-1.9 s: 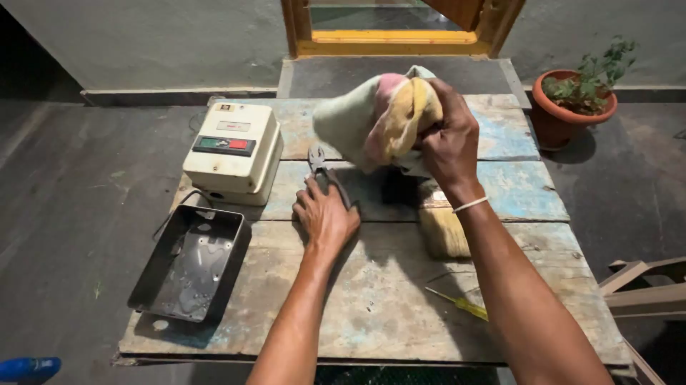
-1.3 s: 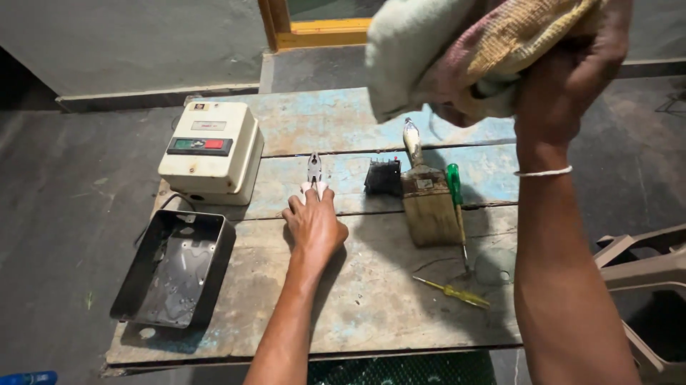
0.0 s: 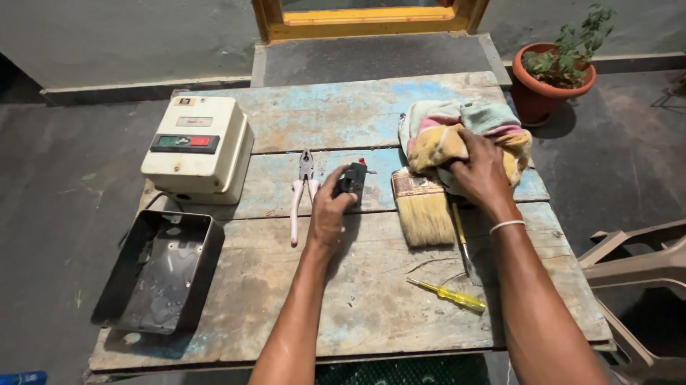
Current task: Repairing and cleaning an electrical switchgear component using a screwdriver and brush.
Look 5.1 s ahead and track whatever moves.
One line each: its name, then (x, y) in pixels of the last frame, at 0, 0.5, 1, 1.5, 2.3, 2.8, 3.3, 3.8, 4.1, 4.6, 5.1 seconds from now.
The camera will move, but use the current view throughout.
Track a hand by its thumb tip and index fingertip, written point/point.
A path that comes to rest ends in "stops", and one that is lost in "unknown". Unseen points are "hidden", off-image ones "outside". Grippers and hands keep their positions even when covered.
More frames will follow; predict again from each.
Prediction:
black switchgear relay block: (353, 181) (360, 197) (359, 200) (359, 201) (351, 203) (361, 209) (354, 241) (351, 249) (353, 259) (356, 263) (358, 263)
green-handled screwdriver: (459, 227) (455, 221) (452, 217) (457, 233) (406, 251) (389, 265) stops
yellow tester screwdriver: (447, 294) (447, 294) (447, 294) (447, 294) (447, 294) (429, 288) (406, 281) (378, 271) (383, 275) stops
left hand: (351, 197)/(348, 168) (339, 207)/(368, 178) (337, 207)/(370, 181) (336, 210)/(371, 180) (335, 205)/(359, 173) (345, 211)/(371, 178) (369, 245)/(363, 213) (363, 243)/(364, 220) (362, 248)/(367, 224) stops
right hand: (464, 160)/(465, 129) (440, 204)/(464, 170) (449, 222)/(464, 206) (460, 237)/(472, 213) (429, 262)/(433, 247) (427, 280)/(427, 274) (399, 268)/(386, 242) (378, 276)/(373, 243) (375, 280)/(378, 256) (378, 279)/(380, 256) (380, 280)/(381, 262)

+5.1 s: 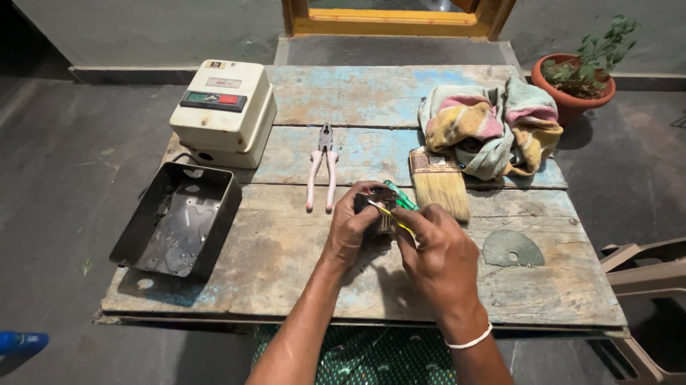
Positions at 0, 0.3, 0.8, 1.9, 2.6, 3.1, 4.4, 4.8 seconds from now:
black switchgear relay block: (374, 211) (375, 211) (372, 208) (371, 219) (371, 220) (373, 219) (372, 219) (370, 227)
yellow tester screwdriver: (399, 221) (401, 224) (388, 213) (389, 227) (406, 246) (397, 237) (391, 246) (371, 223)
left hand: (377, 208)/(384, 189) (379, 208)/(384, 189) (377, 206)/(380, 187) (357, 200)/(380, 191) stops
right hand: (393, 228)/(396, 210) (400, 227)/(397, 210) (398, 211)/(399, 207) (397, 216)/(407, 211) (390, 233)/(403, 213) (396, 217)/(408, 221) (389, 231)/(403, 217) (377, 208)/(388, 206)

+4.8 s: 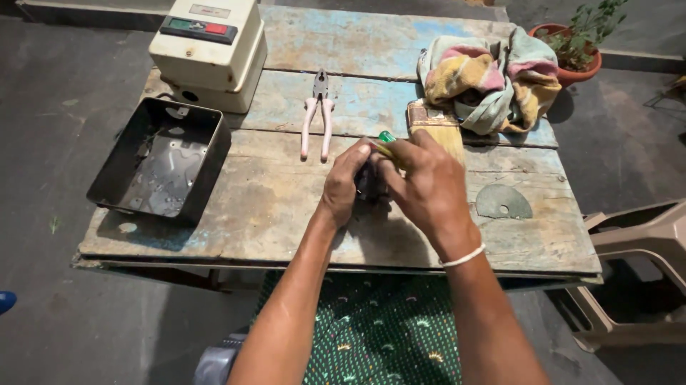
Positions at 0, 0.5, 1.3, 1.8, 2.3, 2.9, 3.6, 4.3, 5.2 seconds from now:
black switchgear relay block: (371, 176) (370, 176) (374, 173) (373, 174) (376, 176) (374, 176) (362, 162) (370, 158) (374, 156)
yellow tester screwdriver: (386, 152) (384, 147) (389, 143) (389, 141) (393, 144) (402, 151) (422, 171) (403, 159) (404, 158)
brown slotted cover plate: hidden hidden hidden hidden hidden hidden (365, 163) (372, 158) (379, 158)
left hand: (364, 146)/(389, 148) (365, 146)/(389, 151) (370, 144)/(388, 152) (369, 145)/(391, 148) (370, 147)/(392, 149) (367, 150)/(390, 142) (348, 137)/(367, 140) (346, 142)/(372, 127) (354, 151)/(378, 131)
right hand: (381, 156)/(391, 156) (381, 164)/(387, 150) (385, 151)/(394, 150) (387, 156)/(389, 137) (383, 156)/(389, 144) (382, 157)/(388, 142) (410, 174)/(413, 175) (359, 171)/(391, 138) (356, 172)/(387, 139)

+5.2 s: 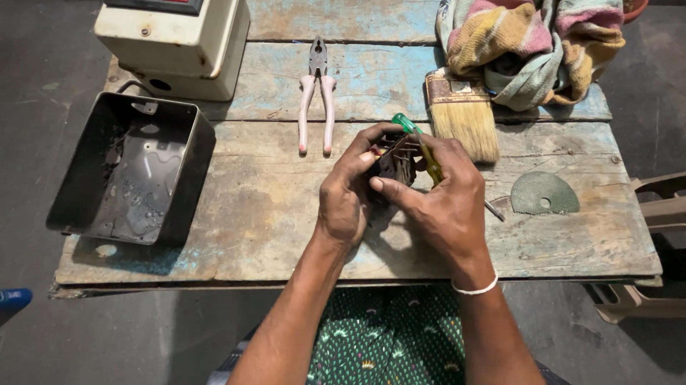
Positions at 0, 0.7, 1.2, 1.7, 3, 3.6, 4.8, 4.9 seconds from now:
black switchgear relay block: (392, 163) (395, 166) (395, 166) (386, 164) (396, 163) (396, 167) (374, 181) (375, 180)
yellow tester screwdriver: (431, 163) (433, 166) (432, 165) (448, 172) (435, 164) (438, 168) (451, 190) (452, 193)
brown slotted cover plate: (399, 164) (399, 166) (400, 167) (386, 165) (399, 163) (400, 167) (374, 183) (375, 182)
left hand: (367, 158)/(396, 128) (368, 157)/(398, 130) (367, 156)/(396, 132) (346, 144)/(382, 122) (368, 157)/(393, 128) (368, 160)/(397, 132) (336, 143)/(380, 148) (335, 144)/(377, 146)
right hand: (372, 185)/(408, 137) (374, 184)/(413, 142) (371, 184)/(416, 148) (404, 172)/(420, 135) (381, 184)/(412, 129) (380, 191)/(418, 143) (423, 177)/(418, 161) (423, 177)/(417, 164)

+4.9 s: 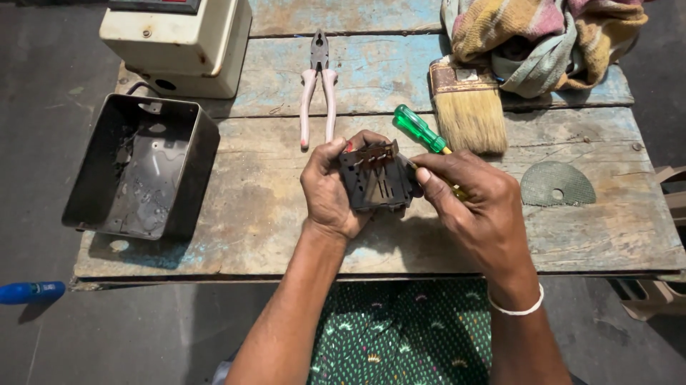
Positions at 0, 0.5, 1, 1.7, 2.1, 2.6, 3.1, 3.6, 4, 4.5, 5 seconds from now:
black switchgear relay block: (376, 175) (376, 175) (379, 173) (380, 174) (380, 174) (379, 173) (384, 174) (391, 160) (391, 159) (378, 162) (374, 163)
yellow tester screwdriver: (453, 187) (455, 188) (457, 189) (459, 190) (457, 190) (445, 176) (439, 173) (432, 169) (428, 164) (481, 157) (463, 200)
brown slotted cover plate: (376, 178) (376, 177) (379, 175) (380, 176) (381, 176) (380, 175) (384, 175) (392, 162) (396, 162) (468, 138) (472, 164)
left hand: (334, 139)/(378, 141) (337, 139)/(378, 141) (340, 140)/(382, 142) (341, 141)/(381, 141) (342, 141)/(382, 141) (340, 141)/(388, 137) (347, 141)/(393, 139) (351, 144)/(394, 124) (364, 150)/(389, 127) (339, 142)/(376, 125) (333, 139)/(369, 131)
right hand: (423, 172)/(417, 158) (423, 173)/(415, 159) (427, 173)/(422, 159) (428, 173)/(423, 159) (426, 172)/(423, 157) (424, 171)/(420, 160) (422, 166)/(417, 153) (374, 194)/(407, 134) (375, 187)/(414, 131) (430, 154)/(454, 122) (531, 146)/(463, 144)

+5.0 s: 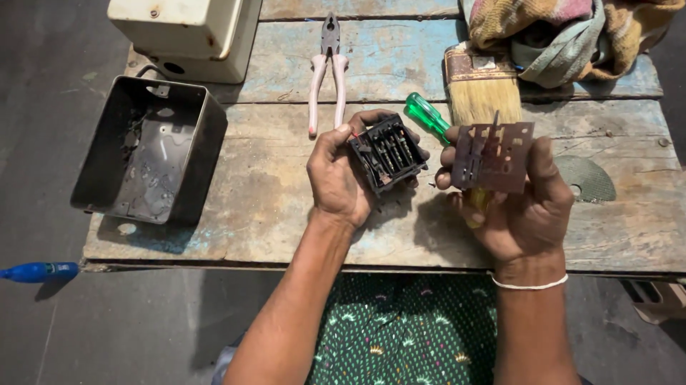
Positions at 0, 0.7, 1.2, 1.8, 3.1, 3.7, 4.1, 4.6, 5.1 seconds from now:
yellow tester screwdriver: (479, 195) (482, 203) (479, 209) (509, 200) (505, 169) (464, 182) (452, 182) (452, 181) (479, 181)
brown slotted cover plate: (493, 157) (488, 163) (487, 168) (501, 149) (459, 150) stops
left hand: (345, 128)/(383, 120) (347, 126)/(387, 115) (346, 127)/(384, 113) (345, 125)/(379, 113) (351, 128)/(386, 112) (358, 119)/(390, 115) stops
right hand: (557, 140)/(482, 136) (548, 146)/(466, 141) (549, 148)/(457, 140) (555, 140)/(487, 140) (480, 184)/(474, 143) (430, 173)/(426, 161) (412, 176)/(413, 161) (413, 173)/(413, 161) (438, 170)/(435, 152)

